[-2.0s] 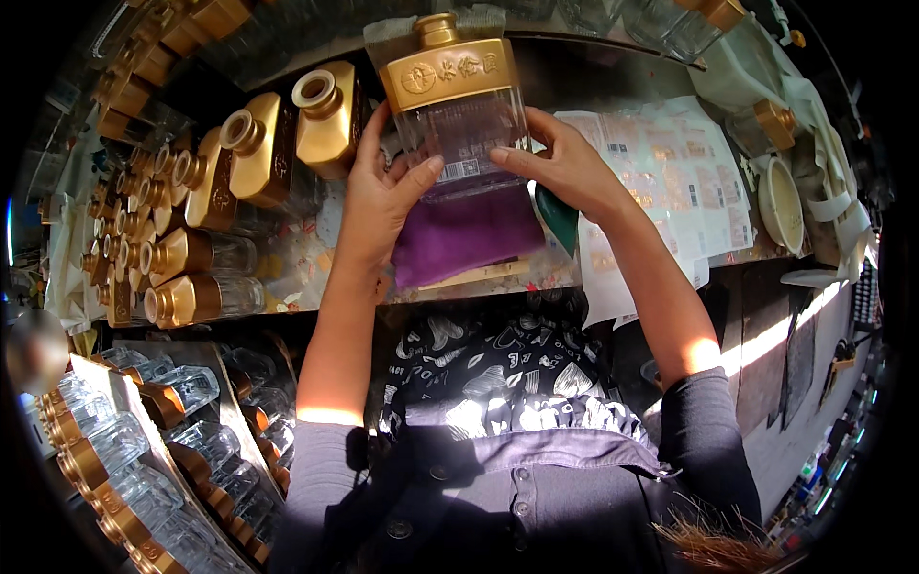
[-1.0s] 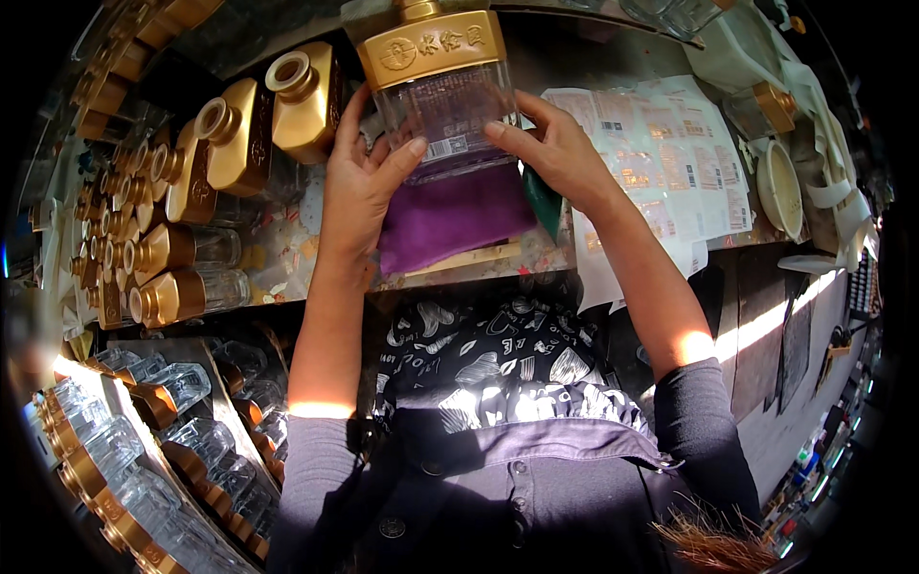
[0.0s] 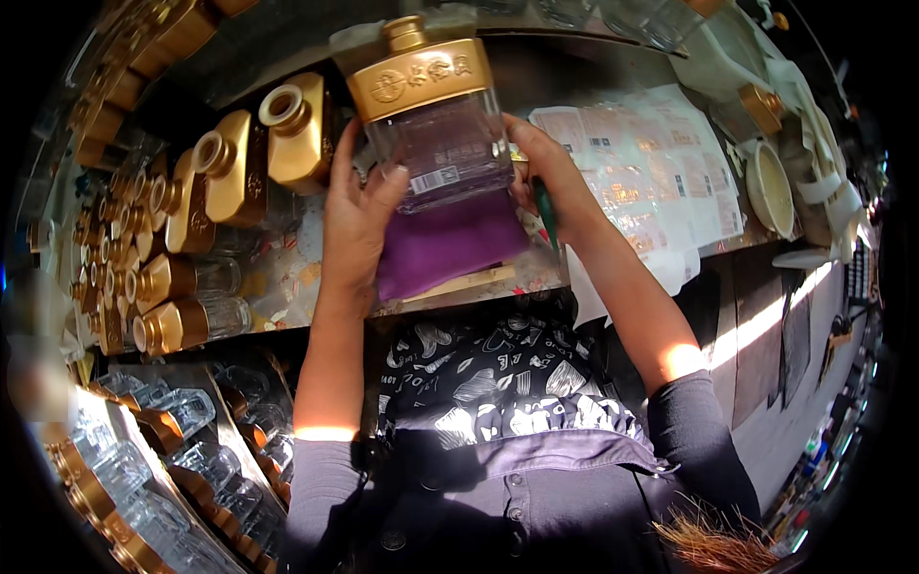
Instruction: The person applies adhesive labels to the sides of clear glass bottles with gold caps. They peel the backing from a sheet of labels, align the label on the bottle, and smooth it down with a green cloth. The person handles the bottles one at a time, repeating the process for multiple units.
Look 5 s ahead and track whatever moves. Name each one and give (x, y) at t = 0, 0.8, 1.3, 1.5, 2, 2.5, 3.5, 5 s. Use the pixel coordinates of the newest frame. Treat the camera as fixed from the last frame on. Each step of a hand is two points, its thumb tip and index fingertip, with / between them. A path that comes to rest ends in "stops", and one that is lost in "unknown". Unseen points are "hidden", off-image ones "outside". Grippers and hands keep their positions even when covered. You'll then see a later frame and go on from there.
green scraper: (546, 210) (536, 235) (526, 229) (528, 227) (527, 226) (527, 227) (520, 225) (517, 223)
left hand: (400, 169)/(363, 124) (348, 163)/(362, 124) (356, 163)/(368, 122) (356, 162)/(368, 122) (360, 164)/(368, 121) (361, 164)/(367, 124) (424, 173)/(368, 118) (421, 172)/(369, 118)
right hand: (517, 133)/(487, 130) (515, 141)/(491, 142) (481, 152)/(491, 138) (485, 146)/(490, 135) (488, 144)/(490, 136) (492, 142)/(490, 137) (473, 148)/(487, 137) (474, 148)/(485, 133)

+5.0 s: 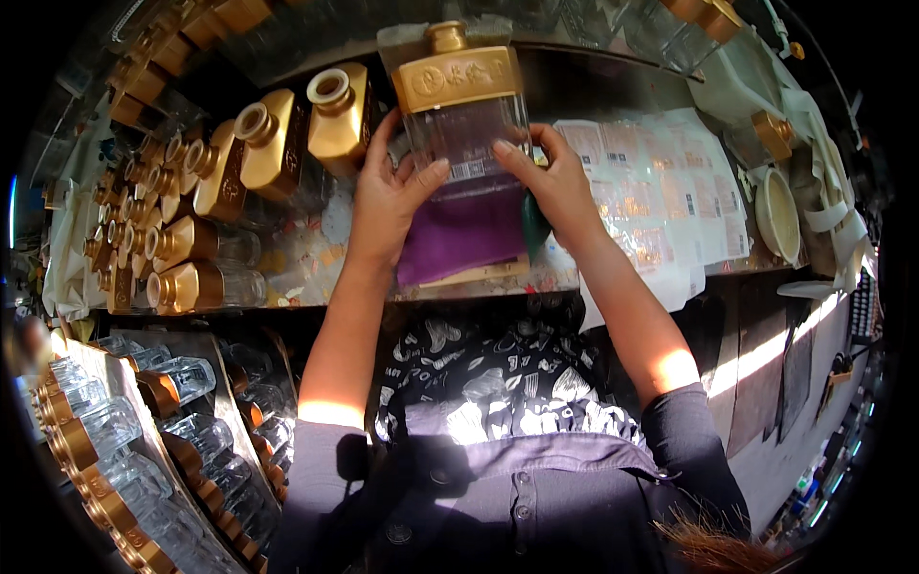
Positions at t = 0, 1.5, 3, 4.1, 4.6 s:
clear glass bottle with gold top: (464, 115) (462, 115) (509, 114) (433, 119) (420, 128)
green scraper: (534, 225) (462, 146) (593, 140) (694, 305) (679, 297)
left hand: (450, 167)/(404, 114) (370, 133)/(407, 116) (509, 194)/(477, 93) (440, 182)/(366, 111) (421, 192)/(356, 117)
right hand: (500, 150)/(510, 139) (500, 174)/(474, 161) (563, 45)/(524, 76) (716, 257)/(717, 238) (674, 245)/(665, 217)

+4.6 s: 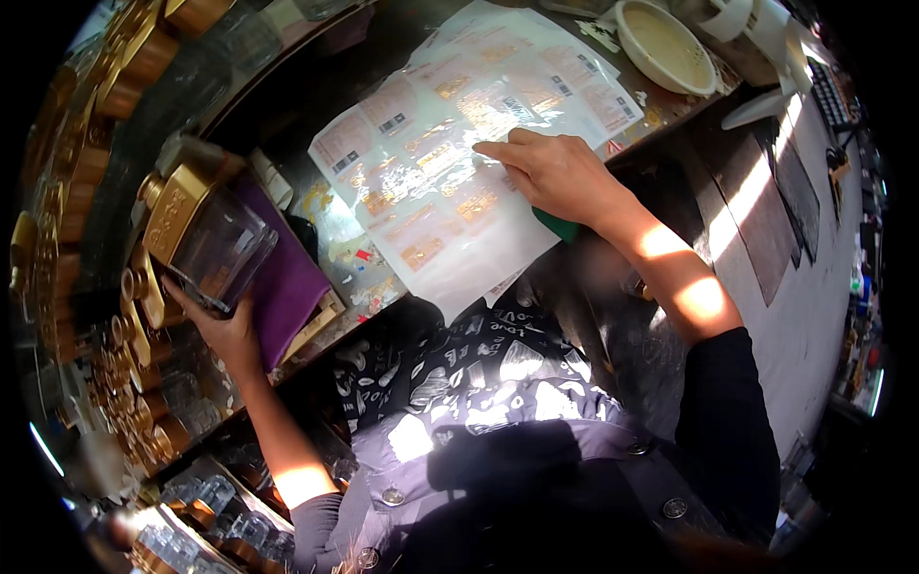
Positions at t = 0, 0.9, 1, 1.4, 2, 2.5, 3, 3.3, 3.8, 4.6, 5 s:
green scraper: (557, 224) (564, 242) (565, 245) (561, 262) (555, 285) (556, 287) (565, 295) (570, 302) (562, 306) (562, 301) (570, 304)
small printed label strip: hidden hidden hidden hidden (523, 224) (518, 231) (531, 236) (527, 236) (526, 236) (531, 238) (534, 240)
right hand: (518, 167)/(486, 144) (525, 184)/(497, 163) (528, 185)/(498, 164) (549, 211)/(504, 183) (531, 227)/(528, 227) (532, 237)/(530, 240) (549, 245)/(546, 256) (557, 246)/(550, 249) (546, 243)/(544, 254) (545, 243)/(544, 254) (558, 244)/(548, 254)

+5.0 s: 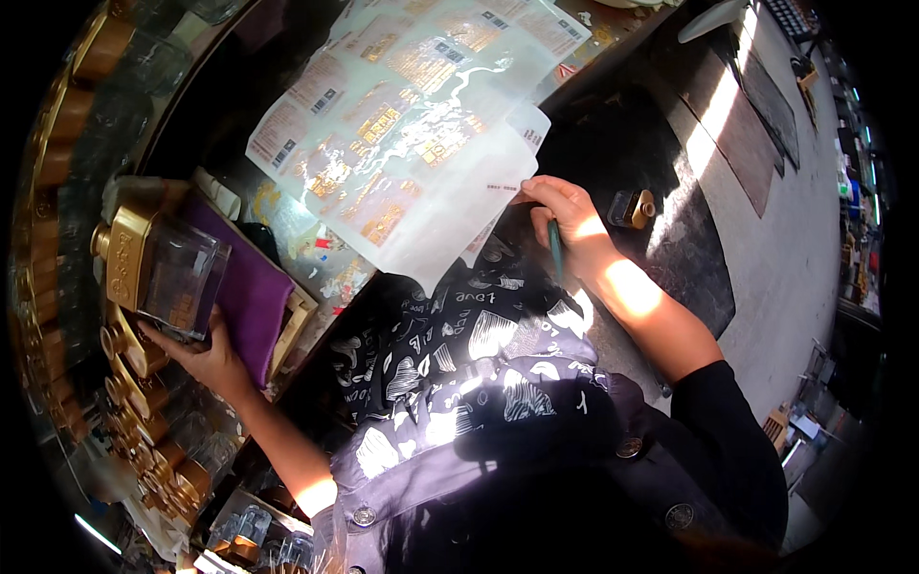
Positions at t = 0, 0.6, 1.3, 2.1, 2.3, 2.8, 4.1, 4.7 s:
clear glass bottle with gold top: (164, 268) (163, 272) (172, 266) (177, 271) (172, 260) (149, 278) (129, 289) (131, 287)
green scraper: (556, 247) (551, 247) (571, 253) (461, 159) (239, 165) (165, 198) (178, 256) (164, 199)
small printed label strip: (501, 187) (502, 187) (524, 193) (354, 118) (171, 157) (124, 227) hidden hidden
left hand: (207, 305)/(143, 315) (209, 306)/(146, 316) (216, 309)/(148, 317) (150, 337)/(135, 309) (115, 307)/(125, 268) (104, 283)/(90, 268) (124, 303)/(67, 292) (120, 304)/(63, 280)
right hand: (527, 185)/(520, 198) (519, 189)/(519, 202) (538, 194)/(538, 197) (369, 116)/(387, 111) (168, 157)/(181, 145) (117, 230)/(130, 219) (116, 255)/(125, 231) (106, 263)/(129, 226)

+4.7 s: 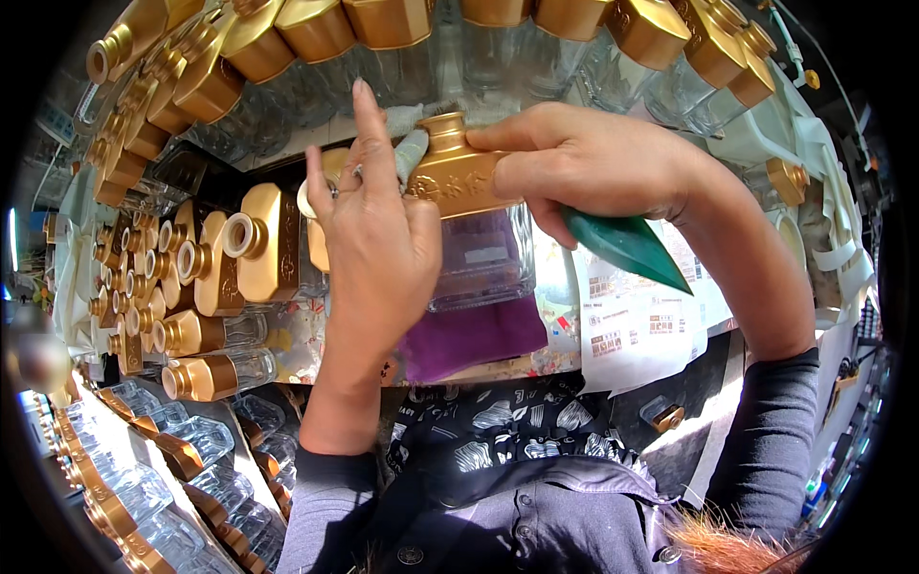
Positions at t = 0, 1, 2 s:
green scraper: (629, 248) (575, 262) (574, 260)
left hand: (400, 198)/(368, 84) (397, 189)/(472, 108) (389, 180)/(361, 67)
right hand: (501, 184)/(478, 152) (493, 196)/(507, 152) (495, 193)/(508, 160)

